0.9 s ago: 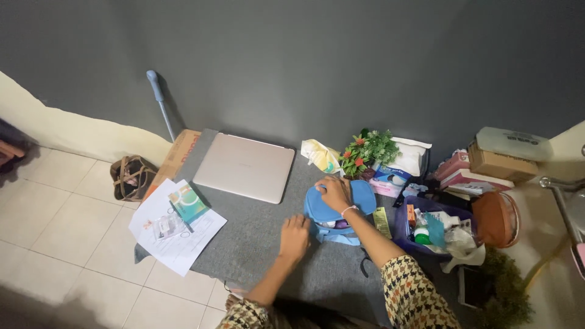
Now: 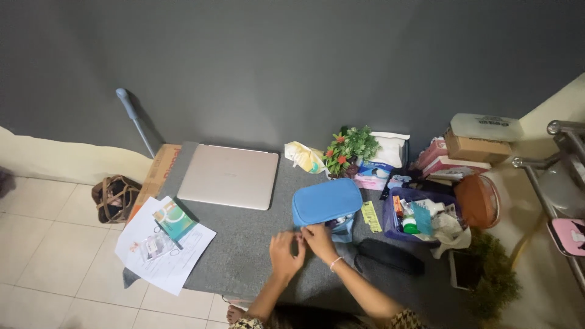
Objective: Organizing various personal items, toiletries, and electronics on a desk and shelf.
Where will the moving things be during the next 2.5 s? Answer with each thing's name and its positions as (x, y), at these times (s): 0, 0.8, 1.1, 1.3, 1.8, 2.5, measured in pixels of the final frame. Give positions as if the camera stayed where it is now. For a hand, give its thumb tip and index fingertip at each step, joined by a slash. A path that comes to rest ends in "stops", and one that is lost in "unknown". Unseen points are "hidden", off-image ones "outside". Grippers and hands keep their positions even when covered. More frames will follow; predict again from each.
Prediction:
left hand: (303, 239)/(299, 235) (300, 218)/(296, 221) (298, 218)/(294, 220) (298, 219)/(294, 221) (348, 219)/(348, 205) (348, 219)/(350, 214)
right hand: (301, 227)/(304, 235) (323, 239)/(327, 244) (354, 234)/(354, 233) (362, 220)/(362, 226) (360, 213)/(360, 212) (365, 194)/(364, 192)

